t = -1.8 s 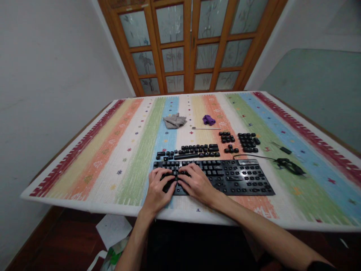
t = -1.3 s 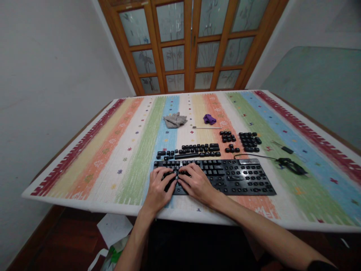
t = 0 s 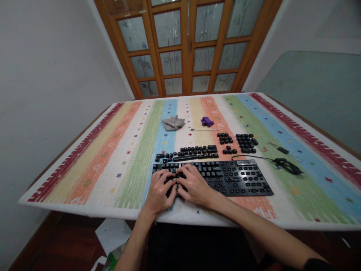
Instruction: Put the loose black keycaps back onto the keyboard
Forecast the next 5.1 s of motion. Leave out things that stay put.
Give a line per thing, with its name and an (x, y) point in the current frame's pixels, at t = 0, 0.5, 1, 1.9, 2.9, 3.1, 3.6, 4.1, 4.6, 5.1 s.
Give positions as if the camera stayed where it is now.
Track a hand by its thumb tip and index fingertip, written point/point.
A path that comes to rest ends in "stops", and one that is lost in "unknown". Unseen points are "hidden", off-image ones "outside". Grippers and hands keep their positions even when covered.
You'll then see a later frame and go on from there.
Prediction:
black keycap: (182, 149) (182, 149) (182, 149) (182, 149) (180, 178) stops
left hand: (174, 184)/(178, 183) (174, 192)/(179, 180) (174, 192)/(177, 180) (177, 189)/(178, 176) (174, 191)/(174, 178) (173, 190)/(174, 179) (176, 193)/(178, 186) (178, 192)/(181, 185) stops
right hand: (178, 185)/(176, 184) (185, 149)/(185, 150) (181, 148)/(182, 149) (181, 148)/(181, 148) (181, 182)/(180, 180) stops

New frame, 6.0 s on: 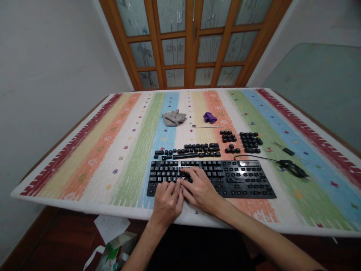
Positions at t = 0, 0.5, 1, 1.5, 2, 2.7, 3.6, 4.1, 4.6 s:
black keycap: (187, 146) (187, 146) (187, 146) (186, 145) (186, 145) (188, 173) (185, 175) stops
right hand: (183, 186)/(179, 182) (191, 171)/(187, 170) (188, 145)/(188, 146) (186, 144)/(186, 145) (185, 144)/(186, 145) (189, 178)/(187, 176) (186, 181)/(183, 179) (186, 182)/(184, 179) (190, 184)/(184, 181)

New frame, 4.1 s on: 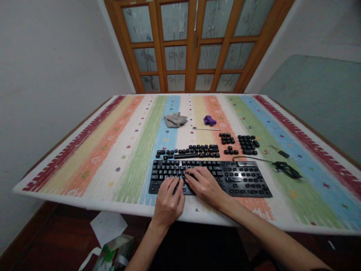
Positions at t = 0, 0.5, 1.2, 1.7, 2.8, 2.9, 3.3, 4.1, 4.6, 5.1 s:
black keycap: (191, 147) (191, 147) (191, 147) (191, 147) (191, 146) (191, 145) (195, 155) (192, 176) stops
left hand: (179, 190)/(184, 181) (183, 190)/(187, 180) (184, 190)/(187, 181) (185, 190)/(189, 179) (186, 191)/(189, 180) (185, 191)/(188, 180) (185, 190)/(187, 179) (188, 192)/(192, 181) stops
right hand: (187, 180)/(185, 177) (191, 182)/(185, 179) (189, 182)/(185, 182) (195, 147)/(193, 148) (190, 144)/(190, 145) (190, 144)/(190, 145) (196, 158)/(194, 159) (194, 180)/(190, 177) stops

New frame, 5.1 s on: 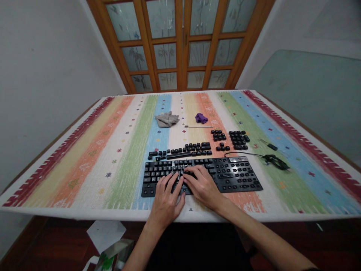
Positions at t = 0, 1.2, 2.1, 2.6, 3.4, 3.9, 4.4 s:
black keycap: (187, 146) (187, 146) (187, 146) (187, 146) (186, 145) (189, 149) (196, 171)
left hand: (182, 192)/(184, 179) (183, 191)/(184, 178) (183, 191)/(185, 179) (184, 192)/(186, 178) (184, 196)/(188, 187) (185, 195)/(189, 187) (190, 186)/(191, 173)
right hand: (186, 179)/(182, 177) (187, 180)/(184, 180) (187, 180)/(184, 180) (190, 147)/(189, 147) (186, 146)/(185, 146) (188, 149)/(187, 150) (199, 174)/(193, 173)

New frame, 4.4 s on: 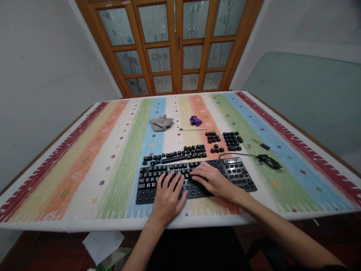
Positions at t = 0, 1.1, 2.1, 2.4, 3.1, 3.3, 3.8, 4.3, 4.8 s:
black keycap: (191, 175) (183, 180) (183, 180) (183, 180) (183, 180) (183, 180) hidden hidden hidden
left hand: (185, 190)/(186, 177) (180, 193)/(186, 184) (180, 193)/(183, 189) (180, 194)/(183, 188) (181, 193)/(185, 185) (181, 192)/(185, 185) (181, 193)/(186, 184) stops
right hand: (193, 178)/(188, 177) (187, 182)/(181, 180) (188, 183)/(181, 180) (186, 185)/(181, 182) (186, 184)/(183, 186) (186, 184)/(184, 187) (189, 172)/(187, 174) (185, 146)/(186, 148) (184, 144)/(184, 146)

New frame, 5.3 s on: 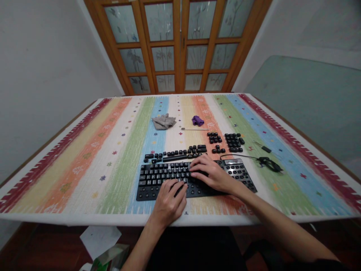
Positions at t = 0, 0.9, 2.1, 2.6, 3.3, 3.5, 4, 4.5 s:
black keycap: (190, 171) (189, 178) (190, 179) (190, 179) hidden hidden hidden hidden
right hand: (193, 175)/(189, 174) (192, 181)/(187, 181) (195, 185)/(188, 182) (195, 186)/(189, 183) (202, 155)/(200, 156) (197, 147)/(195, 148) (190, 146)/(190, 148) (190, 146)/(189, 147)

